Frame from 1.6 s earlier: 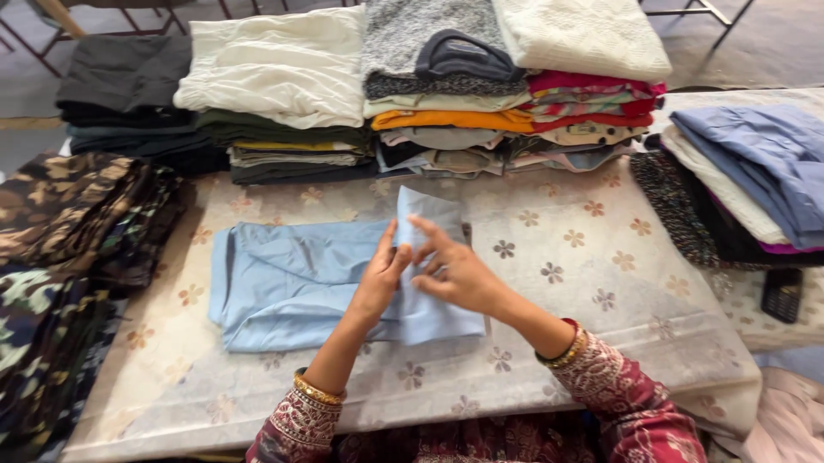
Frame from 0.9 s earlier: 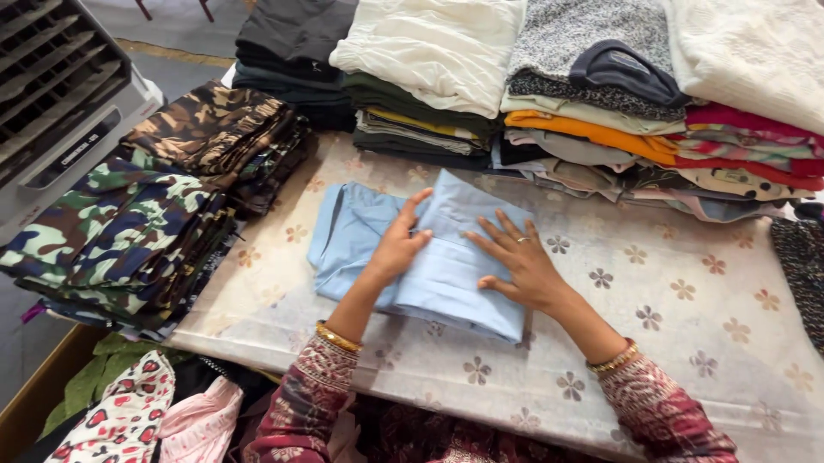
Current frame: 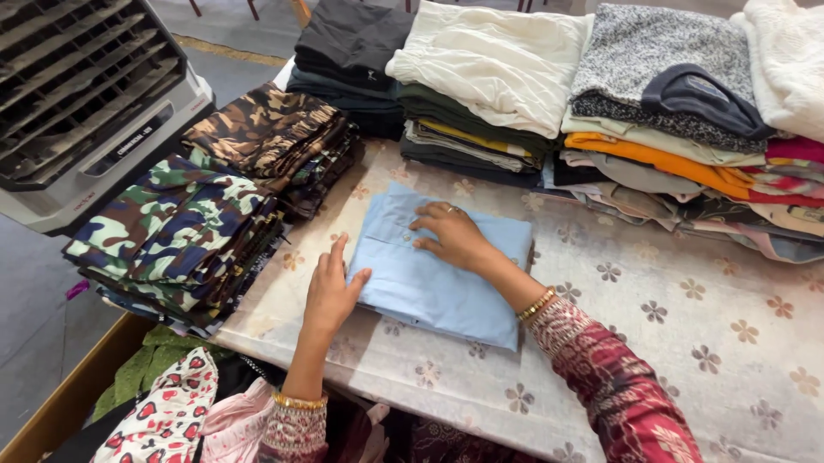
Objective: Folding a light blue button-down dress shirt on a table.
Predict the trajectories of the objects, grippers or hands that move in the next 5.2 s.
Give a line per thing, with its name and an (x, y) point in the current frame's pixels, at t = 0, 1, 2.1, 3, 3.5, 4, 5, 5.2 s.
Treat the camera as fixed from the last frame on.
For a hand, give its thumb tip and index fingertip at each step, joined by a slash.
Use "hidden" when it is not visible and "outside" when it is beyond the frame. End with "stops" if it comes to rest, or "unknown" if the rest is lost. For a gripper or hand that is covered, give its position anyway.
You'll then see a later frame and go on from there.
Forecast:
light blue button-down shirt: (442, 268) (524, 254) (623, 328) (613, 329) (610, 328) (610, 329) (628, 336) (599, 334)
left hand: (368, 273)/(343, 234) (458, 249)/(461, 232) (550, 388)/(556, 371) (538, 377)/(558, 364) (522, 356)/(508, 349) (537, 357)/(523, 337) (549, 307)/(560, 282) (533, 230)/(545, 223)
right hand: (413, 247)/(410, 229) (579, 215)/(593, 188) (710, 412)/(714, 406) (651, 406)/(650, 397) (653, 383)/(667, 384) (659, 387)/(672, 383) (694, 376)/(699, 365) (681, 300)/(686, 285)

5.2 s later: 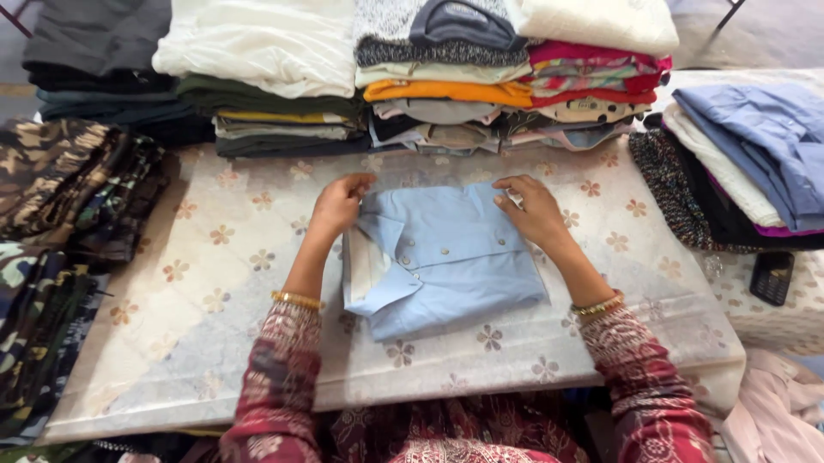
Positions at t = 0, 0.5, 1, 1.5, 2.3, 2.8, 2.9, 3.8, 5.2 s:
left hand: (362, 187)/(371, 177) (364, 204)/(378, 188) (356, 204)/(374, 194) (335, 185)/(350, 163) (374, 268)/(335, 221) (376, 228)/(365, 161) (381, 200)/(374, 135) (352, 213)/(352, 206) (409, 168)/(414, 153)
right hand: (494, 205)/(495, 191) (495, 203)/(499, 188) (495, 204)/(499, 188) (494, 214)/(502, 191) (500, 203)/(519, 159) (530, 258)/(537, 205) (517, 296)/(525, 248) (459, 182)/(460, 177) (462, 201)/(452, 200)

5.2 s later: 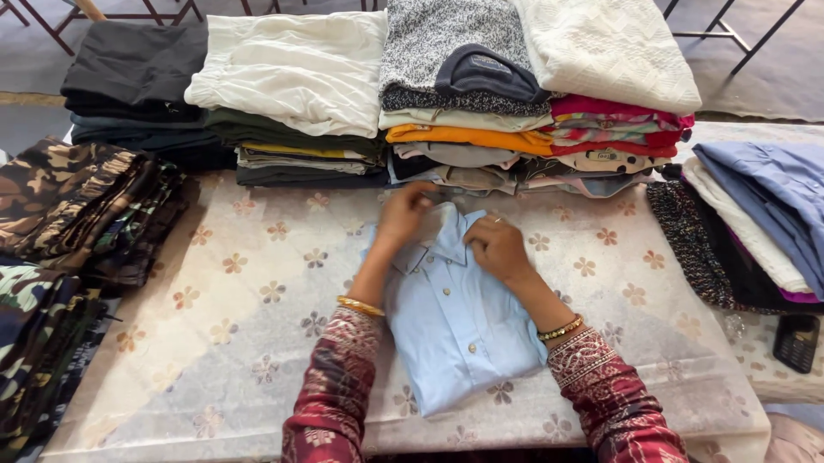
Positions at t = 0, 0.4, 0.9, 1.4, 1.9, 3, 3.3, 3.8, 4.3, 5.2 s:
left hand: (425, 202)/(430, 188) (373, 241)/(368, 243) (370, 233)/(359, 207) (410, 340)/(426, 346) (416, 376)/(428, 383) (384, 376)/(386, 390) (392, 336)/(388, 357) (375, 284)/(376, 304) (385, 264)/(361, 257) (440, 281)/(430, 236)
right hand: (478, 239)/(468, 238) (475, 221)/(483, 206) (487, 226)/(492, 203) (538, 295)/(523, 292) (549, 335)/(537, 326) (540, 352)/(534, 340) (522, 306)/(527, 321) (510, 258)/(512, 272) (489, 252)/(499, 243) (463, 275)/(466, 226)

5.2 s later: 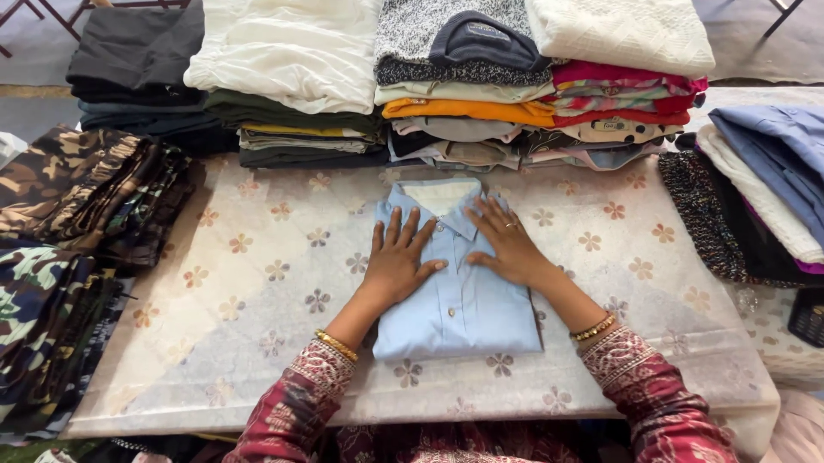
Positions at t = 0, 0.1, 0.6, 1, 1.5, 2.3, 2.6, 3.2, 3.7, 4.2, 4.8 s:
left hand: (443, 263)/(432, 219) (436, 276)/(427, 229) (406, 353)/(408, 313) (422, 372)/(431, 311) (439, 243)/(426, 205) (390, 213)/(377, 201) (382, 214)/(373, 192) (448, 299)/(446, 251) (460, 195)/(466, 183) (472, 188)/(473, 167) (388, 211)/(382, 209)
right hand: (466, 257)/(469, 208) (478, 250)/(486, 202) (513, 336)/(504, 284) (513, 366)/(489, 308) (462, 246)/(466, 203) (496, 210)/(512, 184) (503, 204)/(508, 179) (458, 304)/(450, 253) (491, 200)/(492, 183) (481, 212)/(490, 184) (496, 207)/(504, 186)

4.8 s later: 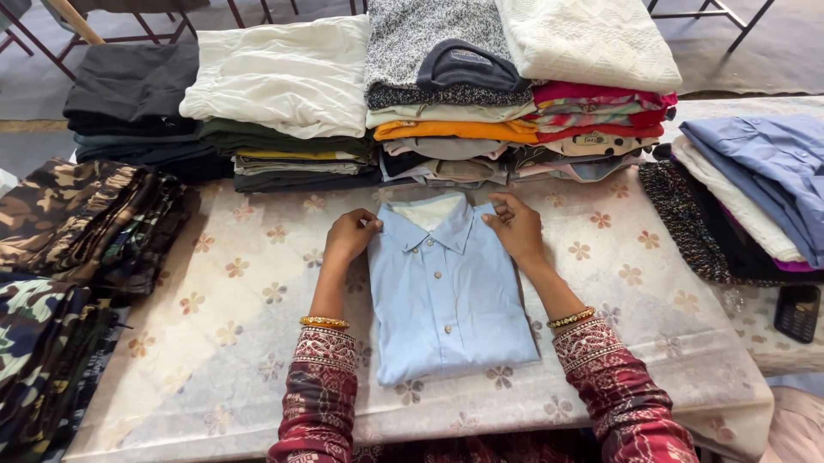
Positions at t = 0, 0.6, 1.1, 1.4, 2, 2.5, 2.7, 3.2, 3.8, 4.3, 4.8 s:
light blue button-down shirt: (448, 287) (443, 287) (443, 287) (447, 284) (449, 279) (364, 211) (292, 109) (272, 53) (287, 49) stops
left hand: (378, 224)/(372, 222) (432, 327)/(439, 279) (371, 268)/(353, 234) (389, 256)/(365, 222) (393, 284)/(389, 229) (311, 241)/(297, 166) (246, 146)/(223, 56) (230, 57)/(215, 4) (270, 86)/(247, 58) (369, 288)/(389, 239) (433, 299)/(452, 252)
right hand: (484, 217)/(491, 196) (456, 337)/(438, 284) (489, 269)/(496, 230) (482, 260)/(485, 222) (502, 294)/(482, 231) (445, 246)/(431, 172) (385, 156)/(362, 68) (329, 68)/outside (330, 112)/(321, 77) (665, 214)/(673, 197) (689, 314)/(693, 297)

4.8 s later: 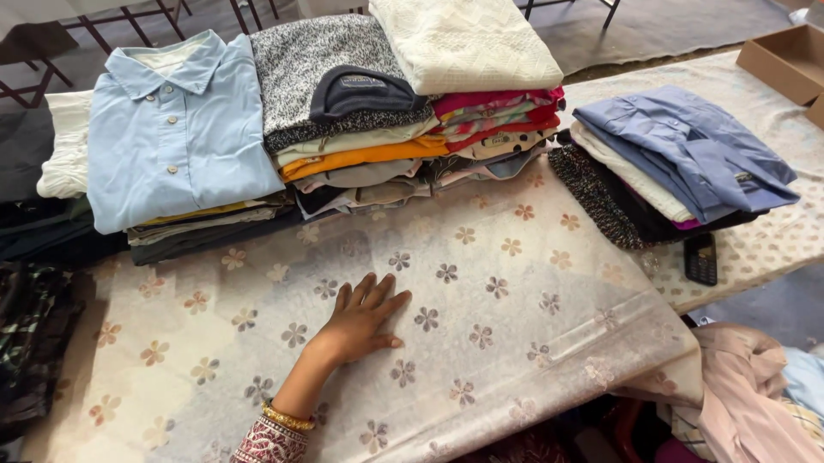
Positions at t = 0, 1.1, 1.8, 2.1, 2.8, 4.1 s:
pale grey dress shirt: hidden hidden (437, 278) (385, 283) (388, 307) (358, 283)
left hand: (400, 348)/(408, 293) (412, 338)/(417, 292) (302, 274)/(299, 247) (213, 297)/(215, 264) (191, 319)/(169, 270) (200, 263)/(167, 242)
right hand: (640, 298)/(640, 281) (482, 142)/(464, 123) (299, 432)/(229, 414) (399, 324)/(382, 292) (522, 261)/(487, 216) (520, 175)/(518, 164)

